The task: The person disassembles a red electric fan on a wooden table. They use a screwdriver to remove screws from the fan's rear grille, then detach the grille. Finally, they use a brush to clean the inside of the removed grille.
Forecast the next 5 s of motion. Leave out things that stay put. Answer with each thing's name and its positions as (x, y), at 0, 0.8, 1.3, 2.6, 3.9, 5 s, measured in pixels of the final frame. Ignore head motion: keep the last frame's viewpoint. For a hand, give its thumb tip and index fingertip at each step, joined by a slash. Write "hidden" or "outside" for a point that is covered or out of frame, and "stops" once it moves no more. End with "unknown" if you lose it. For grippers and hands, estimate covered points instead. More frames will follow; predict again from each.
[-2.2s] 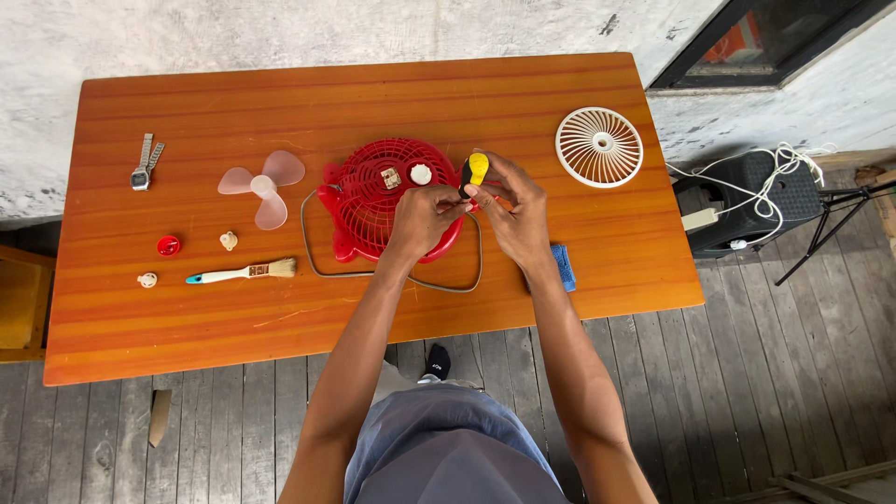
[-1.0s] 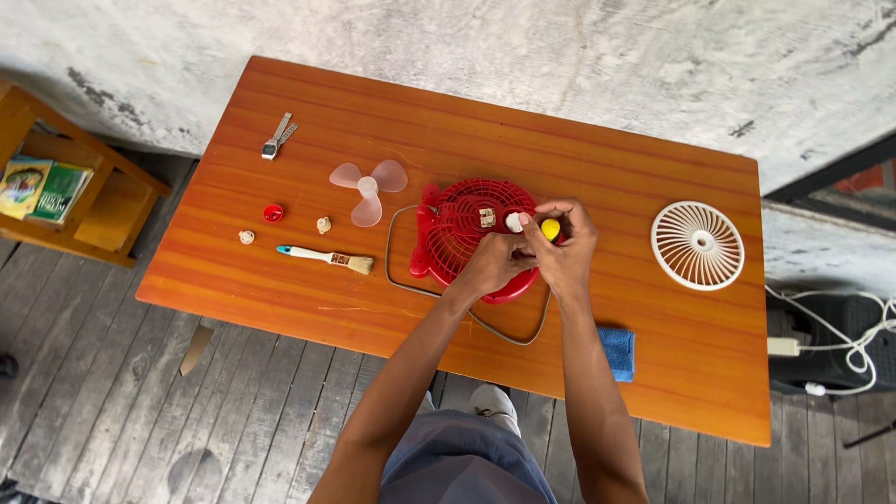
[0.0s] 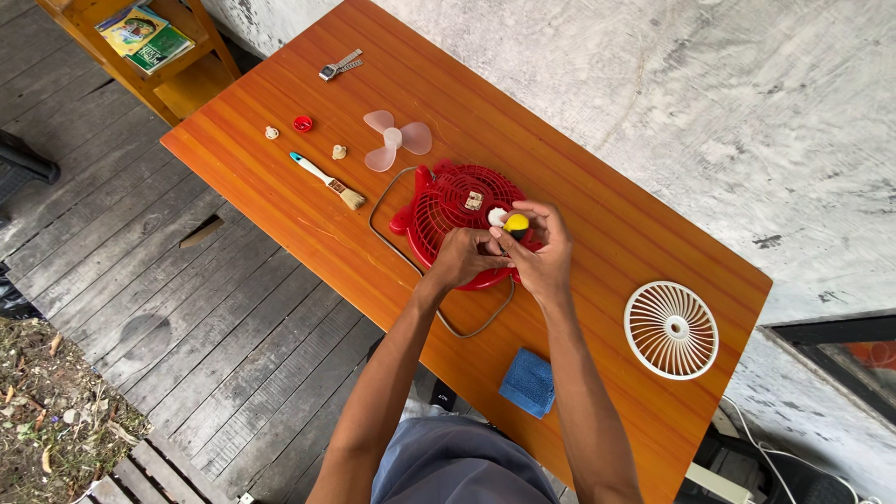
yellow and black screwdriver: (512, 232) (525, 233) (522, 225) (516, 215) (518, 217) (517, 207)
left hand: (506, 262)/(496, 256) (517, 259)/(506, 256) (516, 254)/(517, 248) (510, 245)/(513, 238) (509, 245)/(504, 245) (507, 242)/(513, 238)
right hand: (496, 230)/(515, 206) (520, 237)/(534, 204) (524, 228)/(539, 202) (518, 212)/(536, 190) (517, 204)/(540, 181) (509, 211)/(552, 169)

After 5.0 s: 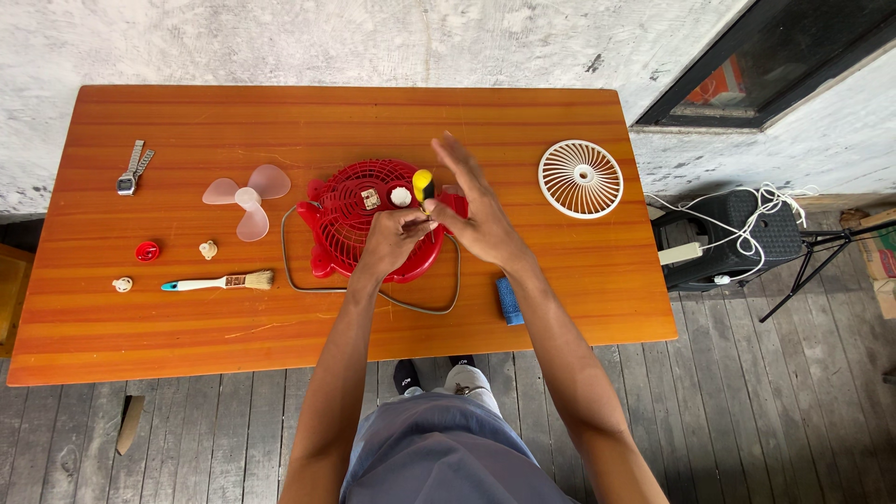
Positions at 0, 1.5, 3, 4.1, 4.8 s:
yellow and black screwdriver: (424, 193) (465, 176) (470, 175) (501, 152) (497, 155)
left hand: (436, 225)/(437, 217) (463, 208)/(463, 196) (461, 208)/(462, 197) (492, 187)/(495, 181) (492, 188)/(491, 185)
right hand: (426, 205)/(432, 144) (463, 184)/(463, 147) (465, 175)/(472, 141) (500, 145)/(503, 114) (497, 151)/(496, 119)

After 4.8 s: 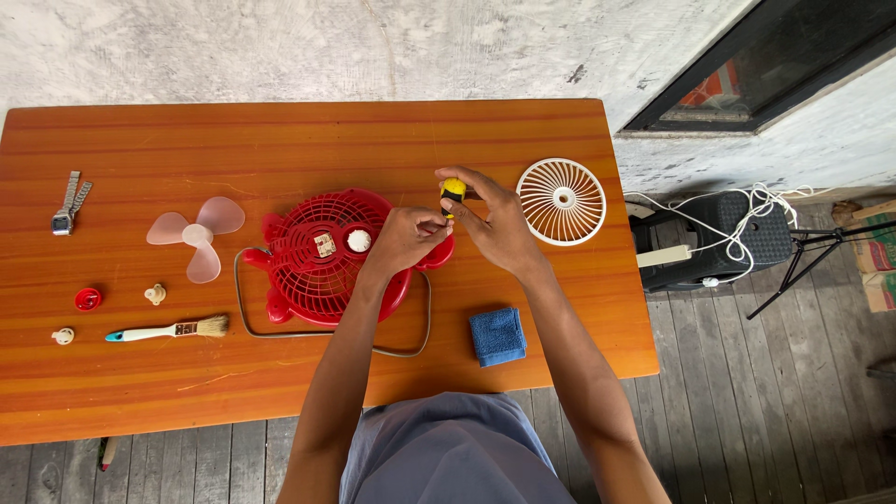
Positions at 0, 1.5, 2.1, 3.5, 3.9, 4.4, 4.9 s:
right hand: (445, 205)/(443, 171) (425, 206)/(455, 181) (429, 212)/(447, 174) (444, 208)/(443, 171) (421, 206)/(429, 186) (437, 219)/(432, 180) (440, 211)/(435, 183)

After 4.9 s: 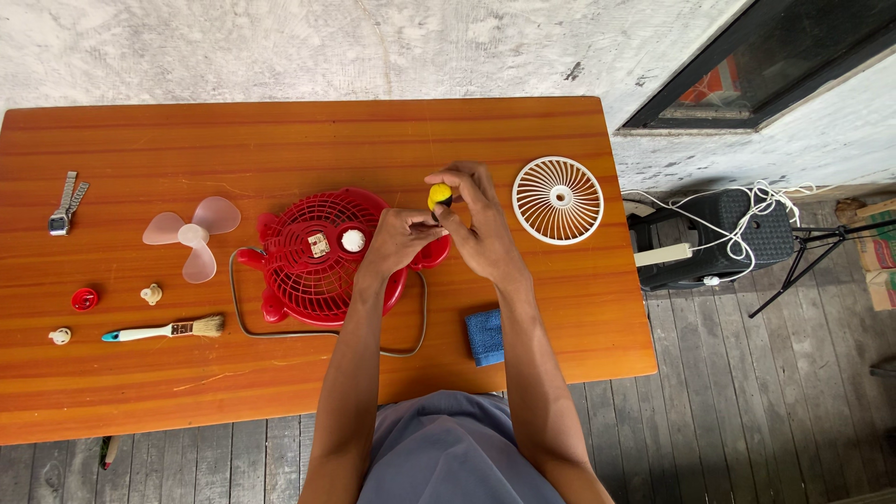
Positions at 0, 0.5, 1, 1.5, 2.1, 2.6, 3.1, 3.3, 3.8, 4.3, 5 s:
yellow and black screwdriver: (440, 204) (439, 202) (440, 203) (437, 198) (437, 201) (440, 201) (441, 199) (445, 200) (443, 199) (441, 198) (454, 189)
right hand: (437, 210)/(432, 182) (422, 209)/(422, 179) (418, 212)/(426, 177) (431, 210)/(429, 172) (413, 211)/(423, 179) (428, 213)/(427, 172) (427, 209)/(436, 178) (432, 217)/(433, 169) (440, 215)/(442, 173) (432, 209)/(441, 172) (444, 203)/(449, 164)

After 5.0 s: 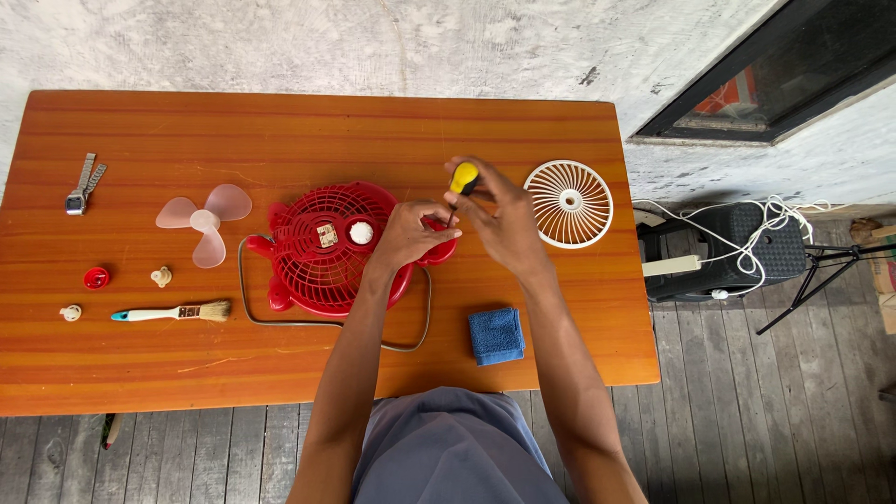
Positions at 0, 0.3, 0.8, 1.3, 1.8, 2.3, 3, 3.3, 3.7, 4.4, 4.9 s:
yellow and black screwdriver: (461, 186) (460, 171) (415, 168) (411, 167) (402, 177) (402, 183) (402, 181) (399, 178) stops
left hand: (459, 233)/(454, 218) (426, 213)/(438, 198) (407, 212)/(407, 194) (407, 208)/(411, 195) (406, 208)/(409, 199) (408, 210)/(406, 201) (412, 213)/(406, 202) (408, 206)/(406, 199) (412, 209)/(400, 204) (406, 208)/(392, 202) (406, 208)/(402, 202)
right hand: (450, 199)/(457, 160) (448, 179)/(456, 140) (402, 177)/(404, 141) (398, 176)/(397, 141) (388, 194)/(383, 147) (380, 185)/(405, 166) (390, 186)/(400, 154) (387, 182)/(390, 154) (379, 180)/(379, 152) (365, 184)/(382, 151) (377, 190)/(376, 131)

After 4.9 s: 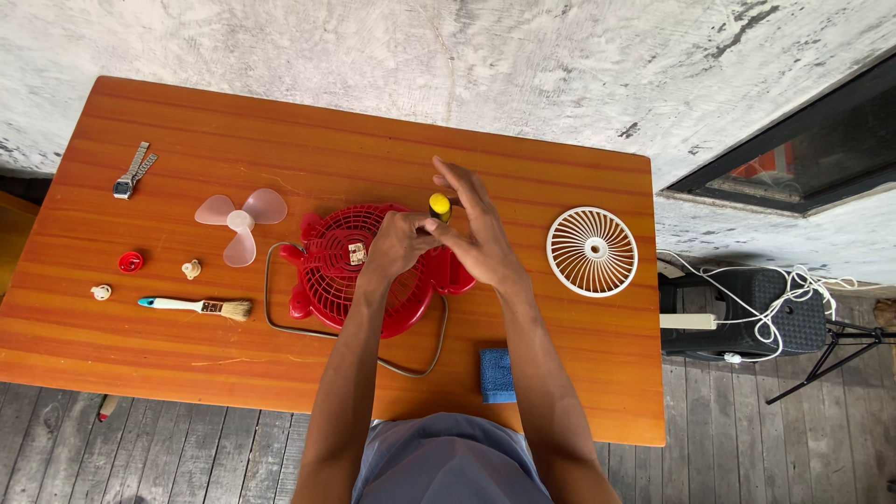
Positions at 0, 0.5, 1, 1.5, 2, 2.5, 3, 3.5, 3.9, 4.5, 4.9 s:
yellow and black screwdriver: (440, 211) (438, 204) (439, 212) (432, 215) (435, 215) (444, 218) (444, 213) (456, 201) (463, 186) (433, 183) (420, 195)
left hand: (443, 237)/(440, 230) (444, 240)/(443, 221) (444, 236)/(434, 229) (444, 235)/(430, 234) (444, 236)/(431, 237) (444, 242)/(435, 238) (446, 242)/(441, 238) (434, 240)/(443, 211) (404, 210)/(408, 196) (398, 215)/(393, 207) (401, 221)/(403, 202)
right hand: (426, 222)/(435, 166) (430, 213)/(431, 183) (411, 218)/(418, 181) (413, 225)/(427, 188) (413, 230)/(428, 190) (428, 225)/(443, 166) (430, 222)/(436, 184) (442, 209)/(446, 183) (449, 193)/(457, 169) (420, 190)/(425, 167) (407, 207)/(410, 184)

